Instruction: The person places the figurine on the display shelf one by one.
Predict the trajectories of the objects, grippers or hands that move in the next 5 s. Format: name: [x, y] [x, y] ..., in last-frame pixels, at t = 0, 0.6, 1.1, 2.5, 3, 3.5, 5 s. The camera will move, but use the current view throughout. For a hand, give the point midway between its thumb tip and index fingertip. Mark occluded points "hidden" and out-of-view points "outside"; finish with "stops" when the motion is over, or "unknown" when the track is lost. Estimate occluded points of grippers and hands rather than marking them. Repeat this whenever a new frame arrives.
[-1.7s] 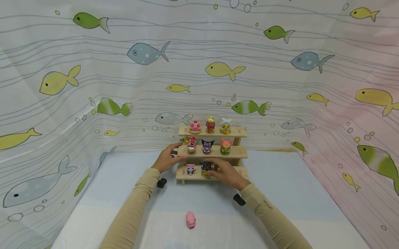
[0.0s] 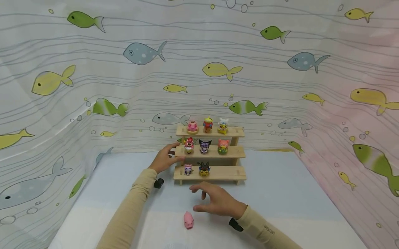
pink pig figurine: [188, 220] [188, 220] [187, 220] [199, 213] [212, 198] [223, 181] [224, 170]
right hand: [188, 201] [182, 221] [182, 223] [194, 215] [207, 199] [219, 183] [220, 168]

